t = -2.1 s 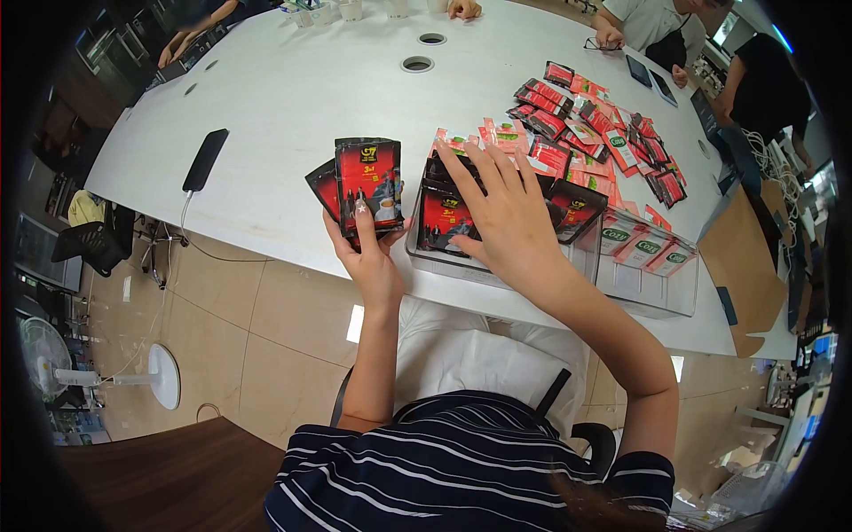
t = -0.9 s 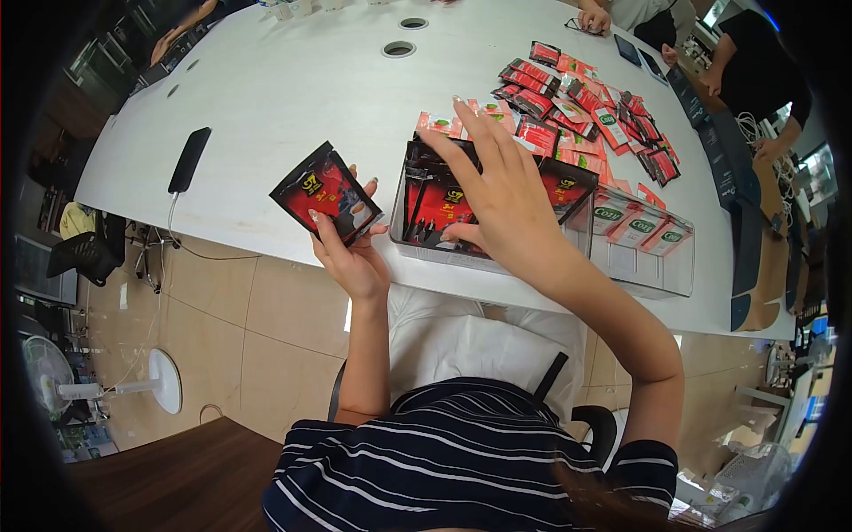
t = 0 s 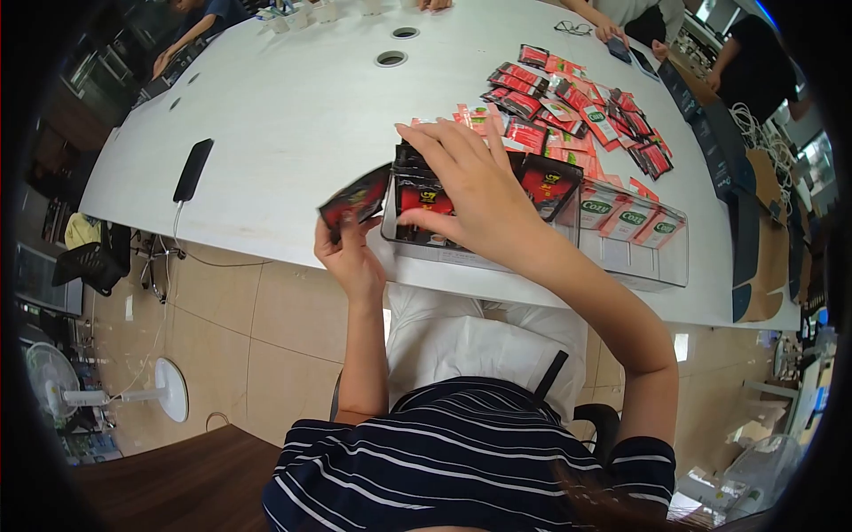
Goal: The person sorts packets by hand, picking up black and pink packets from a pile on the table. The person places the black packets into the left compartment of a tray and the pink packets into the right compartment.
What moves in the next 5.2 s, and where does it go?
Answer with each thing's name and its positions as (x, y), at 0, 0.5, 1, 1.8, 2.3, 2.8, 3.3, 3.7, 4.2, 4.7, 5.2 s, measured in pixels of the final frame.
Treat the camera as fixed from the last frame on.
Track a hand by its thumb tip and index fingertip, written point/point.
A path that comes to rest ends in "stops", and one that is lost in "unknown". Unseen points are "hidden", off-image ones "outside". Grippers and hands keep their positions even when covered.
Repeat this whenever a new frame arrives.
black G7 coffee packet: (357, 202) (419, 160) (429, 211) (432, 213) (432, 213) (432, 213) hidden hidden hidden hidden hidden
black G7 coffee packet: hidden (492, 230) (492, 230) (492, 230) (494, 220) (494, 218) (447, 211) (431, 220) (422, 214) stops
left hand: (340, 212)/(338, 195) (373, 207)/(360, 181) (393, 200)/(377, 154) (408, 229)/(387, 151) (409, 228)/(391, 157) (411, 229)/(393, 158) (375, 196)/(389, 156) (359, 195)/(384, 156) (370, 193)/(393, 154) (423, 216)/(398, 157) (404, 205)/(414, 191)
right hand: (412, 217)/(409, 129) (455, 166)/(464, 148) (437, 228)/(429, 134) (460, 206)/(473, 138) (509, 219)/(536, 207) (495, 225)/(512, 183) (456, 223)/(465, 186) (437, 231)/(421, 159) (426, 231)/(422, 130) (635, 191)/(664, 129) (707, 263)/(695, 227)

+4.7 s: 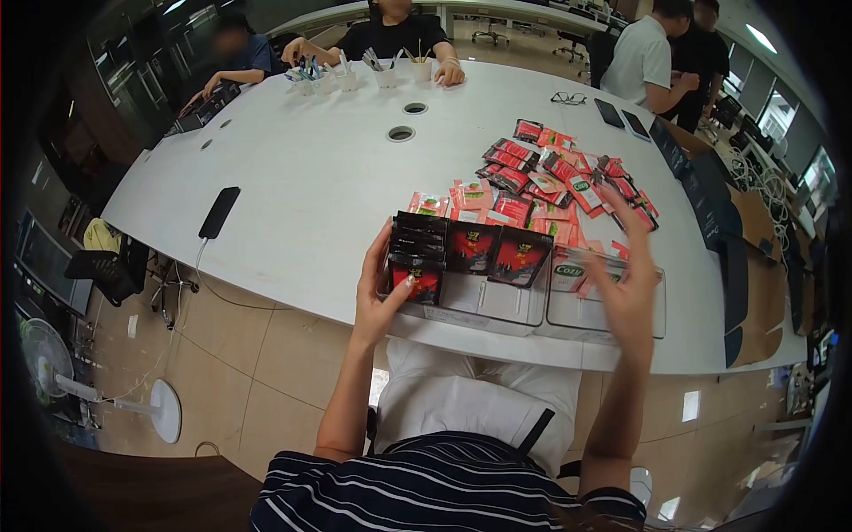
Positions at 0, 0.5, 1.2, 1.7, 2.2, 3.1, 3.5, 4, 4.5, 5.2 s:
clear tray of black packets: (467, 279) (470, 279) (458, 276) (450, 277) (439, 278) (449, 274) stops
clear tray of pink packets: (602, 293) (607, 301) (593, 301) (586, 301) (584, 299) (591, 295) stops
pink Cozy tea packet: hidden hidden hidden hidden (628, 279) (628, 279) (622, 306) (626, 284) stops
left hand: (410, 277)/(393, 227) (396, 267)/(405, 256) (394, 265)/(363, 232) (357, 260)/(350, 239) (358, 275)/(343, 245) (363, 282)/(350, 249) (364, 282)/(349, 248) (363, 282)/(352, 247) (358, 283)/(348, 257) outside
right hand: (581, 251)/(611, 192) (683, 312)/(672, 279) (678, 313)/(663, 277) (673, 318)/(660, 279) (652, 313)/(654, 276) (643, 306)/(647, 283) (613, 326)/(616, 336) (601, 312)/(616, 311) (619, 310)/(625, 298) unknown

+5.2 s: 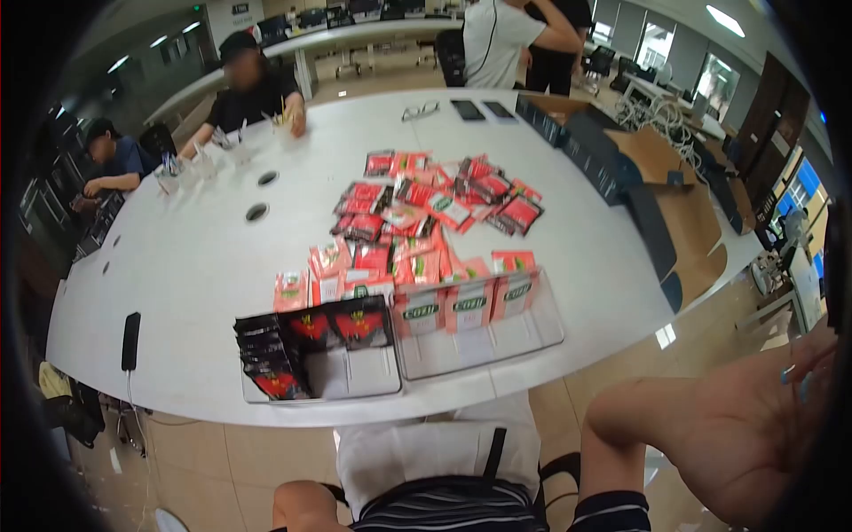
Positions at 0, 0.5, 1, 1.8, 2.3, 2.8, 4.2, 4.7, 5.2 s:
pink Cozy tea packet: (513, 262) (513, 262) (513, 262) (513, 262) (513, 262) (513, 262) (510, 253) (451, 213) (527, 160)
pink Cozy tea packet: (449, 209) (449, 209) (449, 209) (449, 209) (449, 209) (449, 209) (449, 209) (487, 186) (524, 166)

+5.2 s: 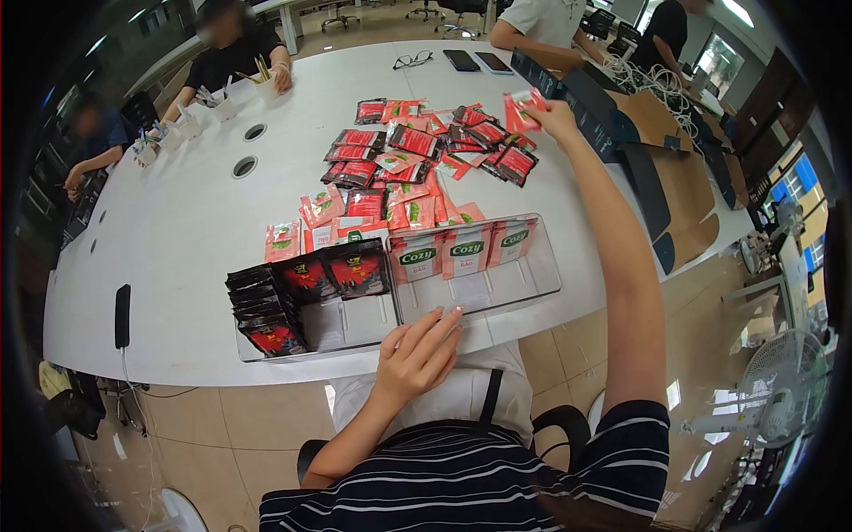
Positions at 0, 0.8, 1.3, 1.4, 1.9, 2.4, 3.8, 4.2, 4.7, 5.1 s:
pink Cozy tea packet: (524, 110) (525, 126) (393, 350) (389, 360) (409, 371) (403, 356) (398, 348) (389, 348) (405, 345) (410, 349)
pink Cozy tea packet: (520, 116) (520, 129) (413, 302) (410, 322) (444, 267) (415, 267) stops
pink Cozy tea packet: hidden hidden (397, 338) (396, 350) (409, 364) (404, 347) (441, 316) (402, 327) (470, 325) (530, 255)
right hand: (522, 113)/(526, 112) (533, 134)/(536, 127) (436, 373)/(433, 354) (430, 351)/(441, 327) (471, 274)/(472, 261) (427, 273)/(423, 252) (460, 343)/(469, 341) (421, 361)/(402, 343) (467, 335)/(473, 314) (526, 266)/(528, 253)

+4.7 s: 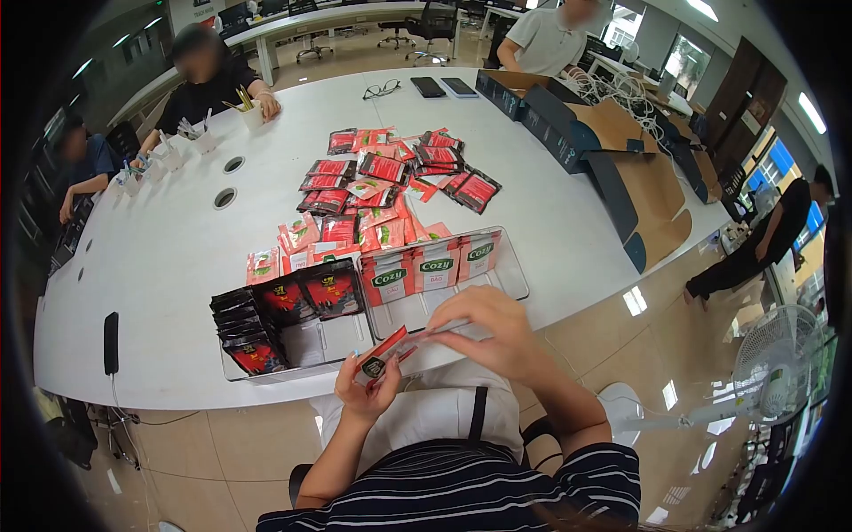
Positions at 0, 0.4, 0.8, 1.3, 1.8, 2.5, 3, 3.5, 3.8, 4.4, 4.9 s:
pink Cozy tea packet: (379, 356) (384, 359) (395, 357) (396, 360) (416, 372) (405, 335) (450, 269) (435, 267) stops
pink Cozy tea packet: (435, 330) (494, 262) (481, 263) stops
black G7 coffee packet: hidden hidden hidden hidden hidden hidden hidden hidden (410, 155) (410, 155) (429, 155)
left hand: (394, 359)/(351, 354) (402, 360)/(352, 352) (402, 361)/(363, 355) (409, 360)/(372, 356) (409, 374)/(396, 364) (396, 365)/(374, 353) (408, 359)/(397, 346) (404, 361)/(398, 350) (404, 362)/(399, 354) (404, 365)/(408, 353) (400, 364)/(406, 350)
right hand: (435, 340)/(438, 319) (489, 274)/(490, 262) (493, 270)/(495, 257) (487, 266)/(487, 235) (469, 288)/(478, 249) (409, 334)/(401, 316) (450, 280)/(453, 263) (445, 283)/(433, 244) (422, 316)/(419, 289) (425, 208)/(423, 206) (436, 175)/(421, 147)

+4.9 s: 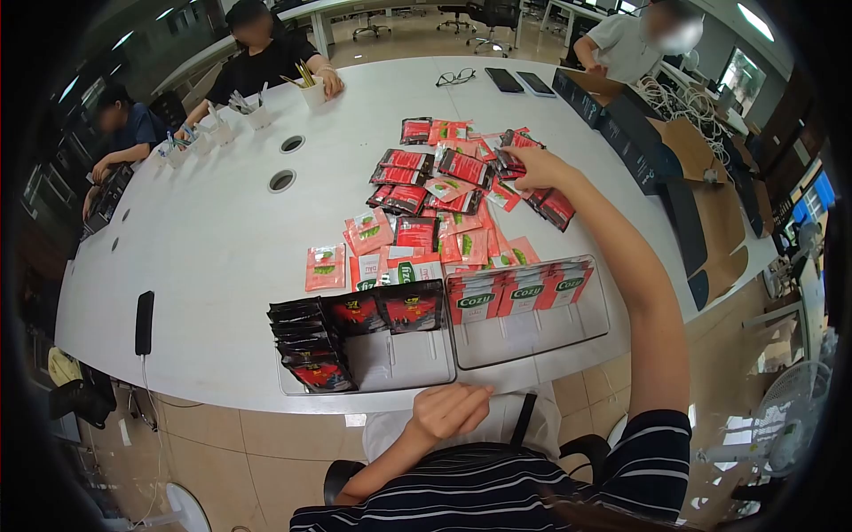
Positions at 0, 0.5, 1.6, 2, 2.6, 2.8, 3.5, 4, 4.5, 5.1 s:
black G7 coffee packet: (514, 160) (531, 143) (402, 422) (420, 353) (344, 331) (344, 331) (338, 349) hidden hidden hidden
black G7 coffee packet: hidden (531, 146) (397, 438) (339, 440) (300, 421) (300, 421) (330, 423) (377, 346) (344, 341) (326, 348)
black G7 coffee packet: hidden (531, 149) (400, 438) (342, 439) (300, 420) (301, 420) (321, 410) (314, 438) (299, 406) (310, 405)
left hand: (475, 392)/(489, 383) (482, 391)/(488, 384) (377, 458)/(394, 382) (322, 448)/(327, 390) (283, 431)/(291, 375) (284, 430)/(291, 376) (308, 421)/(302, 373) (300, 449)/(300, 400) (292, 417)/(283, 408) (305, 423)/(282, 400)
right hand: (521, 183)/(505, 149) (533, 159)/(533, 139) (433, 423)/(444, 395) (452, 361)/(464, 332) (358, 324)/(342, 305) (362, 331)/(330, 292) (361, 420)/(375, 388) (402, 335)/(412, 314) (347, 330)/(344, 312) (334, 406)/(336, 380)

